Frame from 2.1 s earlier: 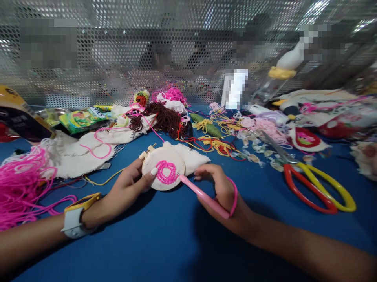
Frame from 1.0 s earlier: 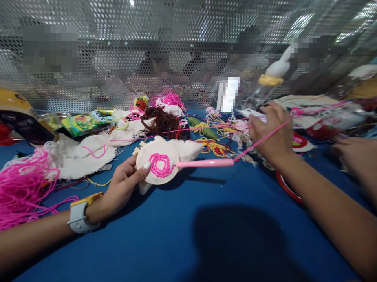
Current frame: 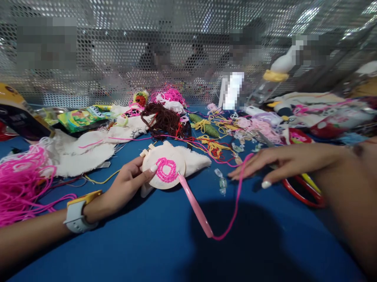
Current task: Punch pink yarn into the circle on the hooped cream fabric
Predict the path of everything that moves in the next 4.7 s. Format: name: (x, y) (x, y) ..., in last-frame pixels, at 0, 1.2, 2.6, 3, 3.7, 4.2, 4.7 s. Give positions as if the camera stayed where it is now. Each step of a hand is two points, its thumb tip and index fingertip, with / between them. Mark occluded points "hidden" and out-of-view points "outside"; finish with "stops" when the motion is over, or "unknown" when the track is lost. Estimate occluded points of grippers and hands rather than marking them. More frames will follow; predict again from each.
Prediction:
small embroidery hoop with cream fabric: (165, 167) (168, 177) stops
pink punch needle: (196, 206) (221, 217) (224, 217) (209, 211) (225, 217) (225, 216) (229, 218)
pink yarn strand: (242, 176) (217, 161) stops
left hand: (157, 170)/(160, 163) (159, 176)/(166, 167) (159, 175)/(167, 167) (160, 181)/(164, 177) (160, 177)/(164, 174) (160, 177)/(163, 175) (159, 177)/(164, 171)
right hand: (263, 180)/(239, 175) (202, 200)/(197, 205) (205, 200)/(199, 206) (194, 202)/(188, 202) (207, 199)/(201, 206) (207, 202)/(198, 203) (209, 200)/(201, 204)

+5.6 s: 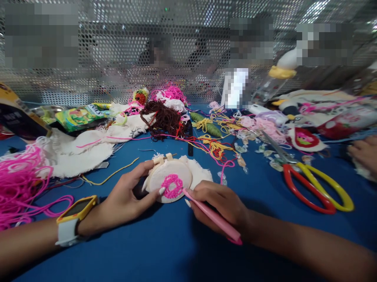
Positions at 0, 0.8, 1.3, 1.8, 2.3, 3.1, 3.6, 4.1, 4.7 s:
pink punch needle: (212, 215) (227, 224) (232, 224) (230, 222) (229, 221) (226, 224) (234, 228) (222, 220) (229, 220)
right hand: (193, 204)/(189, 202) (207, 207)/(201, 212) (210, 204)/(207, 211) (208, 204)/(205, 209) (205, 202)/(204, 210) (203, 205)/(197, 208) (211, 207)/(208, 215) (197, 205)/(193, 203) (205, 204)/(201, 210)

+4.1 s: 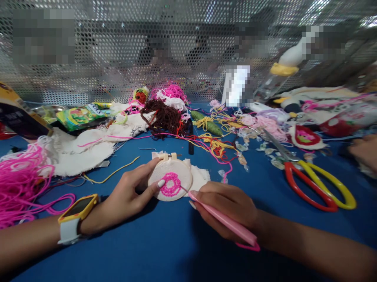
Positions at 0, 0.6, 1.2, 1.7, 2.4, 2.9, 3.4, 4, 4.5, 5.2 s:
pink punch needle: (222, 218) (229, 217) (231, 215) (223, 213) (233, 216) (213, 211) (237, 219) (233, 221) (209, 210) (233, 218)
pink yarn strand: (221, 161) (218, 161) (216, 161) (218, 161) (214, 160) (215, 159) (211, 159) (210, 160) (209, 160) (195, 159)
right hand: (198, 202)/(193, 201) (206, 202)/(202, 207) (206, 200)/(204, 205) (202, 200)/(196, 202) (208, 198)/(206, 204) (196, 201)/(187, 196) (212, 201)/(203, 202) (211, 202)/(204, 205) (197, 202)/(185, 198) (209, 200)/(199, 200)

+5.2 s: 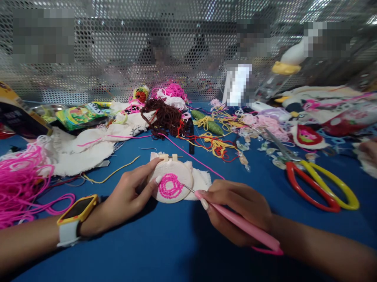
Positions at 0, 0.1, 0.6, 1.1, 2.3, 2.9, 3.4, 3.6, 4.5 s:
pink punch needle: (235, 219) (231, 216) (214, 210) (241, 219) (236, 217) (216, 211) (210, 214) (210, 213) (216, 210)
pink yarn strand: (196, 159) (194, 158) (194, 159) (192, 158) (189, 158) (187, 157) (188, 157) (188, 158) (180, 154)
left hand: (157, 180)/(162, 158) (156, 179)/(161, 157) (156, 181)/(162, 157) (156, 180)/(160, 157) (156, 181)/(161, 159) (158, 179)/(157, 159) (167, 200)/(160, 158) (157, 192)/(161, 162) (159, 190)/(166, 175)
right hand: (211, 201)/(200, 200) (208, 200)/(199, 199) (200, 199)/(189, 199) (214, 199)/(205, 202) (213, 200)/(202, 197) (198, 200)/(188, 193) (195, 206)/(189, 202) (195, 205)/(187, 198) (196, 200)/(191, 198)

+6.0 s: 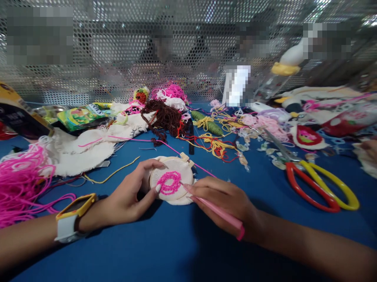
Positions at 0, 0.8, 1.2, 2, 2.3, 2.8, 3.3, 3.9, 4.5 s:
pink punch needle: (214, 207) (236, 218) (220, 210) (214, 208) (228, 214) (238, 219) (236, 216) (220, 208) (236, 213)
right hand: (196, 200)/(187, 196) (210, 198)/(202, 197) (200, 200)/(191, 192) (197, 201)/(188, 195) (205, 199)/(196, 197) (214, 201)/(204, 200) (211, 199)/(201, 196) (199, 201)/(189, 191) (211, 196)/(205, 196)

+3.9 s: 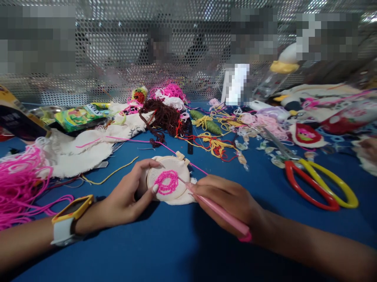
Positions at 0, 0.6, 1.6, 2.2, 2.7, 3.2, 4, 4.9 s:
pink punch needle: (218, 208) (233, 213) (237, 218) (221, 208) (235, 215) (230, 211) (218, 202) (214, 219)
pink yarn strand: (174, 153) (173, 153) (172, 154) (171, 154) (157, 153) (156, 153) (155, 152) (152, 153)
left hand: (155, 188)/(160, 166) (155, 189)/(161, 166) (155, 189)/(159, 166) (155, 191)/(161, 168) (155, 191)/(160, 167) (155, 190)/(160, 167) (155, 191)/(161, 171) (159, 190)/(162, 159)
right hand: (197, 201)/(187, 191) (209, 196)/(202, 196) (209, 196)/(204, 195) (201, 195)/(192, 191) (208, 197)/(200, 195) (205, 195)/(198, 193) (199, 199)/(192, 189) (192, 208)/(187, 204)

